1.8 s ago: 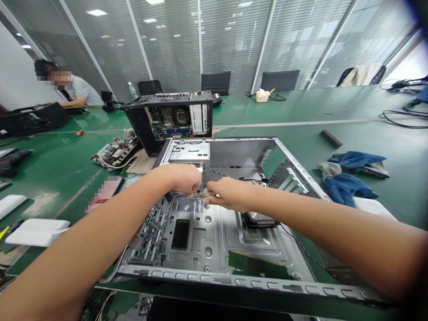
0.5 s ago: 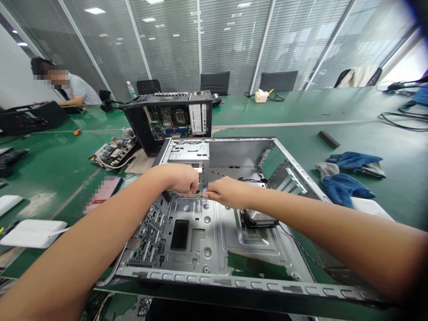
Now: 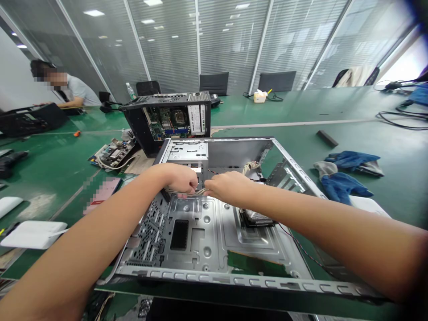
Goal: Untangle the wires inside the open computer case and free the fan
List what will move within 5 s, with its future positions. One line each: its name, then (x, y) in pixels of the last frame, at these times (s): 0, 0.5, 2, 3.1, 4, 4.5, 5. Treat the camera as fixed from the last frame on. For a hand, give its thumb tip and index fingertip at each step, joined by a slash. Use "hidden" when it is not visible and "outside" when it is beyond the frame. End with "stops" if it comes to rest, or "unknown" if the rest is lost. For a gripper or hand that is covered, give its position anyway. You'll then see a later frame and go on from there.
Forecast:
right hand: (205, 194)/(212, 191) (206, 192)/(212, 189) (219, 194)/(215, 189) (216, 182)/(216, 186) (219, 182)/(218, 184) (205, 198)/(219, 192) (203, 196)/(219, 201)

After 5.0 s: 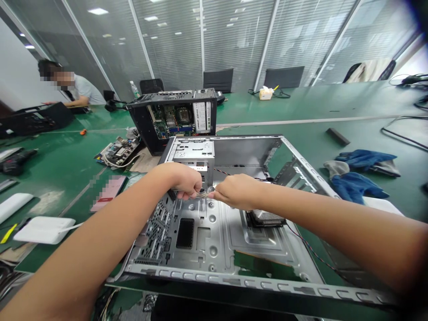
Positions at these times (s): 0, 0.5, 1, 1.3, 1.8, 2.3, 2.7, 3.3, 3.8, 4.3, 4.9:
beige twisted cable bundle: (206, 194) (206, 189) (206, 190) (206, 190) (204, 191) (205, 190) (206, 190) (204, 188) (205, 189) (207, 199) (215, 224)
left hand: (191, 196)/(190, 201) (192, 193)/(191, 198) (192, 193)/(191, 199) (192, 194)/(190, 201) (191, 194)/(190, 200) (191, 192)/(190, 196) (191, 192)/(190, 196) (189, 190)/(191, 196) (190, 192)/(191, 196) (190, 201)/(194, 200) (188, 214)/(191, 212)
right hand: (210, 195)/(226, 200) (212, 187)/(219, 191) (213, 189)/(222, 193) (213, 189)/(221, 193) (212, 190)/(221, 196) (216, 196)/(220, 193) (215, 193)/(222, 195) (213, 184)/(225, 193) (213, 185)/(224, 195) (214, 200)/(219, 208) (221, 203)/(227, 208)

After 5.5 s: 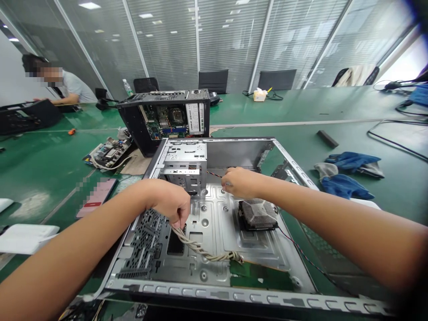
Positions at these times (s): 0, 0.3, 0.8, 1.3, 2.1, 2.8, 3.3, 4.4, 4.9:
beige twisted cable bundle: (197, 248) (198, 247) (202, 238) stops
black cooling fan with heatsink and lead: (257, 215) (257, 215) (257, 215) (257, 215) (257, 215) (257, 215) (254, 203) (252, 234) (243, 214)
left hand: (174, 225)/(182, 232) (174, 225)/(179, 228) (192, 214)/(192, 216) (213, 216)/(209, 213) (268, 237)/(275, 226) (273, 223)/(272, 223) (283, 244)/(270, 230) (297, 206)/(266, 212) (252, 172)/(237, 186)
right hand: (224, 189)/(225, 190) (225, 195)/(230, 192) (224, 195)/(227, 189) (228, 195)/(229, 190) (226, 184)/(225, 181) (224, 182)/(224, 179) (223, 181)/(223, 181) (219, 164)/(222, 174) (225, 151)/(216, 172)

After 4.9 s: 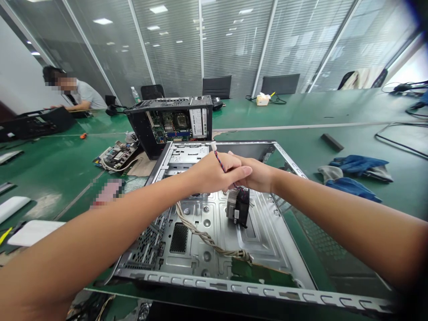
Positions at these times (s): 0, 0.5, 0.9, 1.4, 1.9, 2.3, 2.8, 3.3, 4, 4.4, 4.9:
black cooling fan with heatsink and lead: (238, 206) (229, 202) (232, 204) (230, 202) (233, 196) (239, 198) (240, 194) (233, 190) stops
left hand: (250, 172)/(236, 186) (228, 148)/(220, 166) (224, 147)/(214, 155) (208, 139)/(202, 141) (211, 146)/(207, 150) (211, 157)/(208, 160) (210, 162)/(209, 164) (215, 165)/(214, 167) (213, 168)/(214, 168) (212, 170)/(209, 171) (212, 173)/(209, 175)
right hand: (226, 153)/(217, 172) (220, 160)/(219, 177) (217, 173)/(223, 179) (221, 159)/(230, 174) (226, 152)/(233, 166) (228, 159)/(239, 170) (224, 158)/(233, 169) (219, 167)/(226, 174) (220, 169)/(222, 176) (220, 170)/(222, 178) (228, 178)/(230, 180)

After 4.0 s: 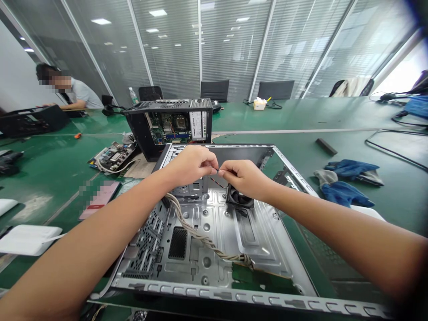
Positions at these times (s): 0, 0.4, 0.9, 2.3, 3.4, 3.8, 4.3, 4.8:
black cooling fan with heatsink and lead: (239, 197) (239, 197) (239, 195) (257, 199) (250, 197) (252, 196) (250, 197) (259, 206)
thin red-black twisted wire: (217, 183) (217, 183) (217, 183) (217, 183) (229, 177) (226, 189) (220, 190) (232, 194)
left hand: (215, 171)/(215, 171) (213, 173)/(210, 174) (214, 177)/(210, 178) (220, 167)/(215, 168) (221, 193)/(214, 188) (225, 188)/(223, 179) (218, 177)/(212, 179) (219, 206)/(216, 204)
right hand: (221, 172)/(223, 180) (221, 174)/(223, 181) (228, 181)/(231, 183) (238, 155)/(242, 166) (245, 147)/(249, 161) (233, 158)/(238, 170) (238, 153)/(246, 166) (236, 162)/(245, 174)

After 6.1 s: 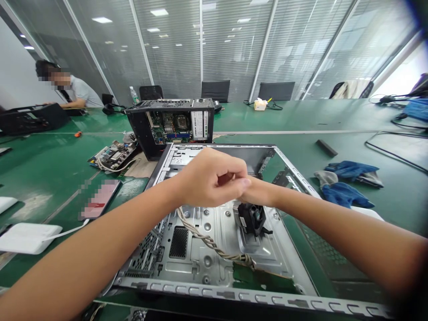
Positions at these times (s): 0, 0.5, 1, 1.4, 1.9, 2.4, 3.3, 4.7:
black cooling fan with heatsink and lead: (251, 218) (249, 215) (243, 208) (248, 213) (240, 212) stops
thin red-black twisted wire: (228, 193) (220, 188) stops
left hand: (243, 186)/(235, 192) (220, 176)/(212, 170) (219, 168)/(208, 176) (222, 166)/(220, 167) (220, 169)/(219, 164) (216, 164)/(215, 163) (220, 167)/(217, 171) (220, 170)/(219, 172)
right hand: (220, 186)/(236, 191) (220, 176)/(234, 186) (220, 184)/(228, 185) (223, 168)/(232, 185) (219, 171)/(225, 185) (223, 167)/(223, 176) (224, 173)/(228, 179) (226, 172)/(232, 175)

